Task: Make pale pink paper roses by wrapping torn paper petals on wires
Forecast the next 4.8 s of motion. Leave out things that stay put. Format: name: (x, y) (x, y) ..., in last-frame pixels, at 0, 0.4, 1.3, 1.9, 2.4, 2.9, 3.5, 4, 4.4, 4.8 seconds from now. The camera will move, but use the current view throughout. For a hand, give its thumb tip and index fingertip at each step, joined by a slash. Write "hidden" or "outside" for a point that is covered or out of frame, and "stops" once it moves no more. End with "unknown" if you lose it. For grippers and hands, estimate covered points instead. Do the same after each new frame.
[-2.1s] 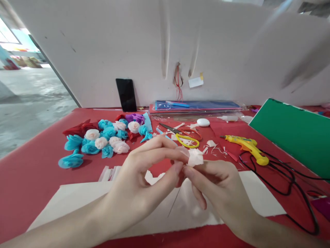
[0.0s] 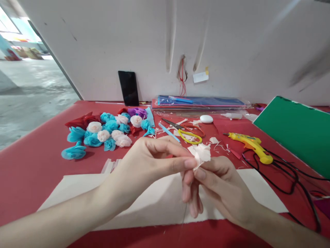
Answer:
pale pink paper rose on a wire stem: (201, 155) (195, 153) (199, 157) (196, 157) (200, 158) (198, 153) (201, 159) (197, 170) (195, 170) (195, 181)
left hand: (198, 162)/(200, 180) (197, 157)/(194, 170) (199, 163)/(194, 174) (192, 163)/(188, 177) (192, 162)/(193, 181) (190, 162)/(195, 172) (193, 166)/(202, 173) (187, 181)/(201, 181) (187, 179)/(200, 179) (198, 169)/(206, 168)
right hand: (194, 169)/(187, 187) (187, 168)/(182, 192) (194, 166)/(183, 193) (184, 166)/(185, 195) (186, 168)/(187, 184) (189, 158)/(188, 185) (201, 163)/(191, 187) (193, 181)/(183, 194) (194, 183)/(191, 191) (187, 186)/(198, 183)

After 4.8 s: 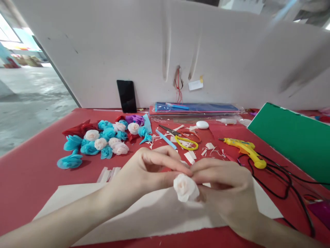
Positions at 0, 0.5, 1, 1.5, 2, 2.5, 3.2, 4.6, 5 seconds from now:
pale pink paper rose on a wire stem: (186, 188) (192, 208) (193, 209) (195, 197) (205, 165) (189, 180) (201, 185) (182, 157) (181, 158)
torn pale pink paper petal: hidden hidden hidden hidden (178, 158) (183, 165) (192, 168) (175, 149) (175, 150)
left hand: (190, 176)/(196, 175) (189, 199)/(204, 197) (182, 206)/(201, 210) (183, 191)/(196, 194) (176, 159)/(175, 131) (183, 161)/(187, 165) (185, 166)/(208, 167) (184, 164)/(188, 167) (179, 162)/(184, 168)
right hand: (179, 193)/(188, 190) (188, 206)/(189, 195) (180, 211)/(183, 205) (190, 188)/(179, 196) (192, 169)/(191, 174) (184, 177)/(172, 176) (195, 180)/(185, 175) (176, 167)/(173, 163) (174, 171)/(172, 158)

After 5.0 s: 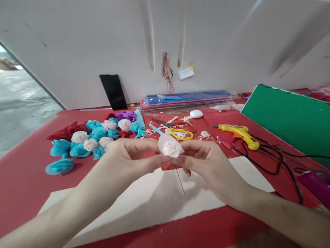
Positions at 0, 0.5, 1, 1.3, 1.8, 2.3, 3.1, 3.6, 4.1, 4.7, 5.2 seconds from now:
pale pink paper rose on a wire stem: (172, 149) (174, 145) (176, 144) (176, 147) (177, 151) (174, 150) (176, 151) (174, 155) (175, 166) (182, 171) (188, 172)
torn pale pink paper petal: (164, 141) (167, 138) (168, 138) (166, 142) (166, 147) (165, 146) (166, 148) hidden hidden (177, 186) (178, 187)
left hand: (171, 153)/(176, 158) (171, 150)/(181, 152) (173, 153)/(174, 173) (175, 155)/(178, 176) (178, 161)/(179, 174) (173, 158)/(172, 174) (176, 158)/(174, 159) (166, 158)/(165, 166) (152, 169)/(164, 188) (155, 172)/(163, 191) (161, 165)/(165, 176)
right hand: (165, 162)/(162, 149) (167, 159)/(166, 153) (171, 156)/(174, 165) (169, 160)/(171, 172) (170, 164)/(173, 174) (164, 174)/(175, 172) (170, 162)/(171, 170) (171, 168)/(175, 177) (175, 179)/(178, 186) (181, 184)/(182, 195) (183, 187)/(189, 204)

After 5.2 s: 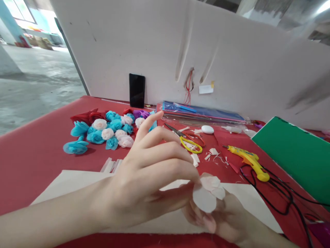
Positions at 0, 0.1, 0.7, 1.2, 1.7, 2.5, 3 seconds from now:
pale pink paper rose on a wire stem: (211, 187) (213, 190) (211, 180) (207, 178) (200, 181) (219, 190) (210, 199)
torn pale pink paper petal: (204, 199) (204, 200) (199, 178) (196, 177) (189, 177) (208, 189) (196, 196)
left hand: (191, 173)/(196, 185) (190, 173)/(193, 185) (190, 180)/(195, 190) (195, 181)/(201, 188) (191, 184)/(195, 191) (207, 187)/(196, 199) (183, 191)/(195, 189)
right hand: (210, 201)/(208, 220) (211, 203)/(207, 220) (213, 191)/(207, 194) (204, 190)/(202, 194) (194, 193)/(192, 207) (215, 200)/(202, 205) (208, 205)/(191, 198)

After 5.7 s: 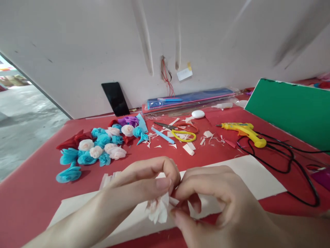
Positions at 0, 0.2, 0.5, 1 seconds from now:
pale pink paper rose on a wire stem: (158, 208) (167, 202) (162, 191) (162, 185)
left hand: (177, 173)/(170, 198) (178, 182)/(173, 196) (172, 194)/(174, 193) (163, 193)/(172, 192)
right hand: (177, 206)/(173, 217) (171, 207)/(181, 221) (172, 205)/(186, 221) (165, 195)/(178, 215)

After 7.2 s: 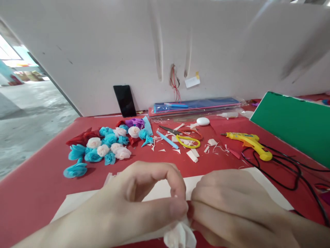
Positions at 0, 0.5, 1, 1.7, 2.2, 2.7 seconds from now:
pale pink paper rose on a wire stem: (180, 236) (179, 237) (177, 236) (196, 189) (189, 203) (192, 182)
torn pale pink paper petal: hidden hidden hidden (187, 178) (183, 187) (182, 176)
right hand: (201, 213)/(185, 217) (190, 221)/(192, 230) (192, 208)/(188, 233) (197, 188)/(183, 186) (192, 196)/(182, 195) (190, 188)/(180, 195)

